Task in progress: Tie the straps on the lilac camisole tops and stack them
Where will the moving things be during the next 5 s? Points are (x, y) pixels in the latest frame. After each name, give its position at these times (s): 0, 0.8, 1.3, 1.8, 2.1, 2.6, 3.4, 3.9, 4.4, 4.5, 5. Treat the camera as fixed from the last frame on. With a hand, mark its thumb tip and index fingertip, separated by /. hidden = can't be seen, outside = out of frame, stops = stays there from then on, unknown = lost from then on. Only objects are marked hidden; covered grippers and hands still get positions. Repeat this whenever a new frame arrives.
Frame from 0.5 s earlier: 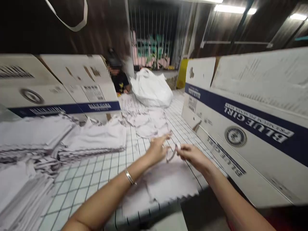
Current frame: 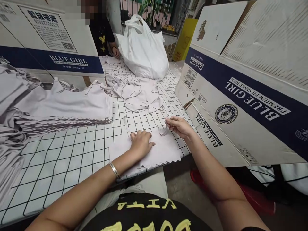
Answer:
lilac camisole top: (147, 151) (147, 154) (147, 154) (147, 155) (147, 155) (147, 156) (150, 152) (150, 142) (151, 150) (152, 148) (152, 154)
left hand: (154, 142)/(151, 140) (158, 140)/(156, 141) (157, 139)/(155, 142) (156, 139)/(155, 142) (156, 139)/(155, 142) (156, 140)/(155, 142) (161, 171)/(166, 155) unknown
right hand: (167, 120)/(169, 122) (158, 131)/(161, 132) (155, 136)/(156, 137) (156, 136)/(157, 137) (156, 136)/(157, 137) (159, 137)/(161, 138) (160, 116)/(160, 116) (160, 115)/(164, 118) (167, 117)/(169, 118) (172, 120)/(175, 120) (174, 143)/(179, 146)

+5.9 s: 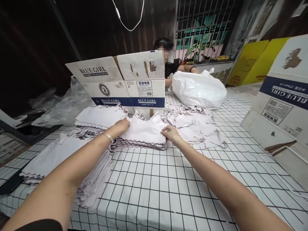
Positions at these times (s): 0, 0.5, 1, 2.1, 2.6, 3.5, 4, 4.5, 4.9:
lilac camisole top: hidden (199, 130) (194, 130) (208, 171) (211, 175) (226, 165) (218, 147) (220, 159) (215, 187)
left hand: (129, 129)/(129, 128) (137, 123)/(138, 123) (198, 125)/(201, 118) (188, 153)/(186, 148) (192, 174)/(191, 175) (196, 172)/(189, 174) (191, 128)/(189, 130) (179, 158)/(185, 158) (175, 191)/(181, 191)
right hand: (161, 132)/(164, 131) (184, 128)/(185, 125) (198, 118)/(199, 121) (238, 158)/(240, 152) (247, 193)/(244, 194) (273, 164)/(264, 157) (268, 139)/(269, 136) (290, 189)/(290, 187) outside/(279, 222)

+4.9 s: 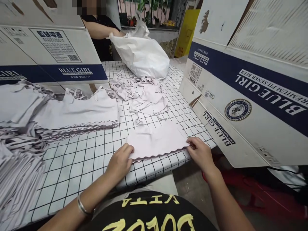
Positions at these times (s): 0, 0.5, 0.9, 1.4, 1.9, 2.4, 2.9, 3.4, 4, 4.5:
lilac camisole top: (157, 140) (158, 147) (155, 151) (154, 151) (153, 154) (160, 150) (153, 155) (156, 152) stops
left hand: (127, 157)/(132, 154) (127, 166)/(135, 165) (131, 137)/(133, 138) (147, 160)/(145, 159) (139, 130)/(148, 136) (143, 132)/(145, 132) (143, 135)/(140, 140) (146, 146)/(145, 146) (147, 146)/(144, 149) (147, 146)/(143, 150)
right hand: (191, 146)/(188, 143) (190, 154)/(187, 150) (169, 143)/(174, 143) (131, 106)/(134, 106) (144, 130)/(148, 120) (141, 156)/(143, 159) (156, 145)/(156, 144) (151, 132)/(153, 130) (142, 144)/(149, 137) (141, 144)/(148, 138)

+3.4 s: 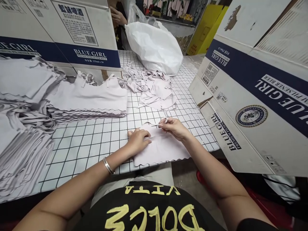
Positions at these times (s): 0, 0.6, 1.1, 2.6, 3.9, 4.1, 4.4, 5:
lilac camisole top: (161, 146) (161, 147) (161, 147) (160, 147) (160, 139) (161, 139) (159, 137) (160, 147)
left hand: (151, 140)/(150, 140) (153, 139)/(149, 142) (153, 140)/(148, 142) (151, 140)/(149, 140) (181, 179)/(188, 159) (186, 169)/(188, 156) (194, 167)/(199, 152) (133, 145)/(132, 135)
right hand: (160, 126)/(161, 125) (150, 137)/(157, 131) (149, 136)/(156, 132) (151, 138)/(154, 133) (175, 115)/(171, 115) (178, 117)/(175, 118) (176, 117)/(174, 113) (189, 141)/(193, 148)

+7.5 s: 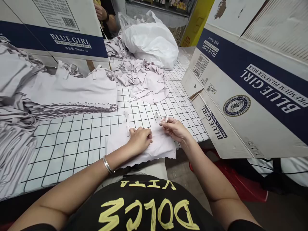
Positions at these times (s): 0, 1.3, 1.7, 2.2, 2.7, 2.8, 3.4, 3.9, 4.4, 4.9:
lilac camisole top: (147, 144) (142, 145) (143, 146) (143, 146) (149, 131) (125, 82) (90, 88) (84, 91) (74, 88) (74, 88)
lilac camisole top: hidden hidden hidden hidden hidden hidden hidden (151, 87) (155, 79) (181, 112)
left hand: (151, 140)/(151, 138) (153, 139)/(151, 143) (153, 139)/(151, 141) (117, 144)/(111, 143) (107, 124)/(102, 119) (57, 61)/(57, 58) (48, 86)/(49, 81) (100, 80)/(98, 83) (155, 74)/(153, 64) (168, 98)/(168, 98)
right hand: (162, 124)/(164, 123) (155, 137)/(157, 134) (154, 129)/(156, 128) (166, 128)/(174, 129) (169, 113)/(172, 111) (158, 71)/(162, 68) (109, 89)/(115, 87) (141, 82)/(145, 81) (160, 53)/(163, 60) (197, 83)/(200, 77)

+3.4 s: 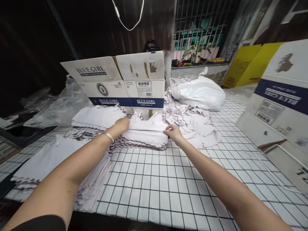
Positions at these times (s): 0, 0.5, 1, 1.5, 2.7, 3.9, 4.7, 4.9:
lilac camisole top: (146, 128) (143, 131) (139, 129) stops
lilac camisole top: hidden (197, 131) (206, 127) (254, 175) (226, 182) (223, 187) (223, 167) (233, 116)
left hand: (126, 127)/(127, 124) (157, 125)/(155, 126) (204, 122)/(201, 113) (227, 149)/(226, 149) (226, 177)/(226, 178) (198, 182)/(190, 170) (190, 144)/(190, 147) (198, 92)/(197, 92)
right hand: (161, 131)/(165, 130) (186, 125)/(191, 125) (213, 109)/(215, 113) (276, 143)/(278, 136) (251, 175)/(251, 174) (256, 190)/(260, 183) (288, 177)/(286, 178) outside

